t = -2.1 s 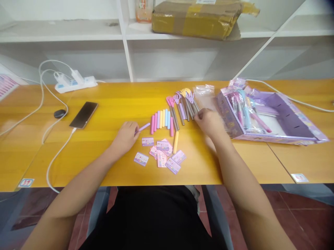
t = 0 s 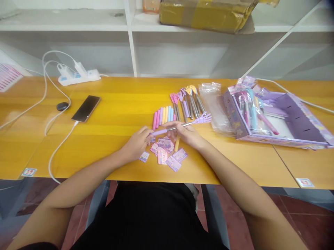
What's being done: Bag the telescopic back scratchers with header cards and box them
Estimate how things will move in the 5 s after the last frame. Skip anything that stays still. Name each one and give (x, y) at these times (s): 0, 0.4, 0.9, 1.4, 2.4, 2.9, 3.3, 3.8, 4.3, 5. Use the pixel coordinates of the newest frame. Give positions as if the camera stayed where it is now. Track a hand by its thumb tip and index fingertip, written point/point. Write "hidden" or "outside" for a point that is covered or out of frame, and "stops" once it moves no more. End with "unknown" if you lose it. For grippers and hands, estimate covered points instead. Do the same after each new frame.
purple handle grip: (159, 133) (161, 140) (161, 139) (158, 139) (145, 154) (99, 149) (98, 148) (129, 153) (152, 155) (132, 152)
telescopic rod with purple claw: (187, 124) (186, 127) (180, 130) (177, 129) (167, 154) (179, 153) (178, 152) (172, 152) (166, 156) (168, 152)
left hand: (152, 136)/(154, 139) (157, 142)/(158, 144) (157, 142)/(159, 142) (148, 146)/(150, 144) (140, 155)/(146, 152) (103, 151)/(108, 146) (98, 151)/(101, 148) (132, 155)/(135, 154) (152, 158)/(152, 155) (127, 152)/(145, 148)
right hand: (178, 124)/(165, 131) (202, 107)/(176, 119) (190, 115)/(168, 127) (182, 130)/(172, 116) (187, 154)/(185, 155) (255, 156)/(255, 154) (257, 157)/(254, 153) (214, 155)/(203, 148) (180, 157)/(172, 154) (197, 153)/(191, 151)

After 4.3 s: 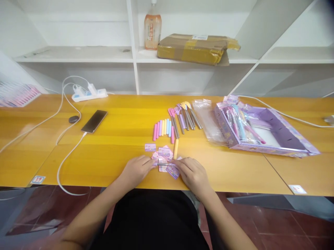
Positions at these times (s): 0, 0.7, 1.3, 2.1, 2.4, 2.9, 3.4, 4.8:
purple handle grip: (154, 163) (136, 159) (107, 157) (140, 157) (150, 161) (149, 161) (104, 150) (141, 147)
telescopic rod with purple claw: (167, 164) (169, 160) (175, 157) (172, 155) (164, 161) (163, 161) (169, 153) (172, 146)
left hand: (154, 165)/(154, 163) (131, 159)/(147, 156) (107, 158)/(113, 152) (139, 159)/(142, 157) (151, 163)/(154, 159) (149, 163)/(156, 159) (101, 152)/(112, 149) (138, 148)/(147, 145)
right hand: (180, 165)/(173, 161) (195, 161)/(189, 159) (240, 159)/(237, 157) (203, 156)/(193, 152) (175, 162)/(169, 159) (174, 162)/(169, 160) (227, 154)/(223, 154) (198, 148)/(193, 147)

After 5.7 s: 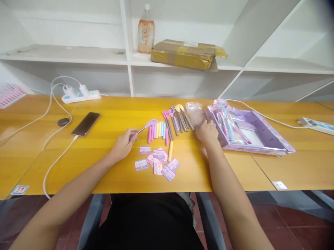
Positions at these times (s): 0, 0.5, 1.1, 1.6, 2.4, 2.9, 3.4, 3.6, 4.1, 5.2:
purple handle grip: (131, 137) (130, 138) (142, 144) (140, 148) (157, 136) (167, 140) (165, 143) (164, 145) (158, 138) (155, 140)
telescopic rod with purple claw: (145, 128) (144, 127) (155, 135) (153, 134) (178, 127) (155, 136) (153, 139) (152, 141) (138, 131) (136, 132)
clear plastic bag: (197, 116) (198, 120) (161, 126) (152, 142) (150, 144) (129, 130) (128, 132) (130, 134) (116, 125) (121, 127)
left hand: (136, 135)/(137, 132) (135, 135)/(132, 132) (147, 149)/(150, 146) (150, 151)/(150, 153) (142, 141)/(141, 143) (127, 128)/(128, 130) (136, 134)/(135, 133) (141, 139)/(143, 138) (125, 126)/(126, 127) (132, 130)/(134, 131)
right hand: (198, 125)/(203, 123) (202, 119)/(202, 117) (167, 138)/(166, 139) (159, 138)/(157, 144) (169, 129)/(167, 132) (160, 138)/(158, 141) (157, 142)/(154, 143) (155, 143)/(153, 144) (160, 140)/(161, 144) (157, 141)/(155, 144)

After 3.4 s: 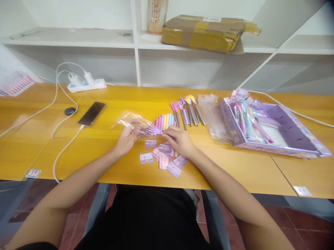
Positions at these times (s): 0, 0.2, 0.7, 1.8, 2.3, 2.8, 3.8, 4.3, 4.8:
purple handle grip: (172, 137) (170, 138) (164, 131) (161, 133) (157, 128) (153, 136) (143, 134) (148, 138) (148, 139)
telescopic rod with purple claw: (159, 132) (157, 134) (143, 123) (141, 124) (136, 120) (130, 122) (129, 115) (135, 116) (133, 119)
clear plastic bag: (132, 123) (134, 126) (120, 116) (125, 118) (125, 117) (128, 122) (133, 122) (134, 117) (133, 120)
left hand: (140, 126)/(140, 124) (146, 131)/(148, 130) (129, 116)/(130, 118) (137, 121)/(138, 123) (130, 115)/(134, 121) (138, 123)/(142, 127) (149, 138)/(151, 142) (154, 146)/(156, 156) (157, 149)/(149, 159)
right hand: (164, 135)/(160, 136) (161, 137)/(158, 137) (167, 133)/(167, 138) (163, 134)/(160, 137) (166, 133)/(162, 129) (161, 148)/(165, 142) (161, 142)/(158, 134) (157, 150)/(157, 148) (156, 145)/(158, 142)

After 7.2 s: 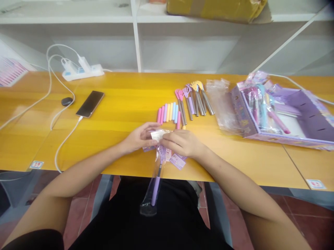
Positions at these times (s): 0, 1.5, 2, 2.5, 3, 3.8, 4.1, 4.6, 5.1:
purple header card: (159, 135) (158, 145) (157, 139) (159, 130) (158, 131) (158, 134) stops
left hand: (158, 144)/(161, 126) (158, 136)/(158, 130) (152, 126)/(155, 130) (156, 136)/(160, 129) (158, 136)/(159, 129) (157, 139)/(162, 131) (158, 140)/(162, 136) (158, 141)/(158, 136) (157, 144)/(158, 136)
right hand: (165, 142)/(160, 143) (164, 149)/(166, 150) (164, 145)/(168, 150) (166, 130)/(165, 129) (165, 131)/(163, 129) (166, 128)/(166, 132) (167, 128)/(167, 131) (161, 137)/(163, 134) (159, 139)/(166, 142)

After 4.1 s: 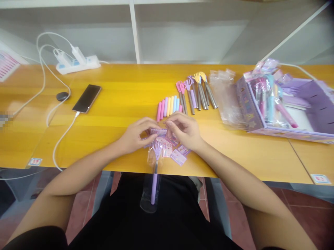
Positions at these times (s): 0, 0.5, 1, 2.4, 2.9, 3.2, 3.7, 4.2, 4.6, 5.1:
purple handle grip: (154, 188) (154, 189) (155, 189) hidden hidden (267, 110) stops
telescopic rod with purple claw: (157, 158) (156, 157) (157, 159) hidden hidden (264, 88) stops
clear plastic bag: (154, 170) (154, 170) (154, 171) hidden (265, 85) (266, 95) stops
purple header card: (158, 132) (158, 131) (159, 131) hidden (262, 65) stops
telescopic rod with yellow claw: (208, 90) (208, 90) (208, 90) (208, 90) (208, 90) (208, 90) (208, 90) (209, 89) (210, 89) (247, 60)
left hand: (157, 136)/(162, 131) (158, 137)/(158, 132) (157, 140)/(158, 132) (144, 116)/(146, 122) (147, 122)/(147, 124) (154, 132)/(161, 121) (155, 127)/(160, 118) (153, 123)/(157, 120) stops
right hand: (167, 123)/(167, 127) (160, 133)/(163, 129) (159, 135)/(166, 138) unknown

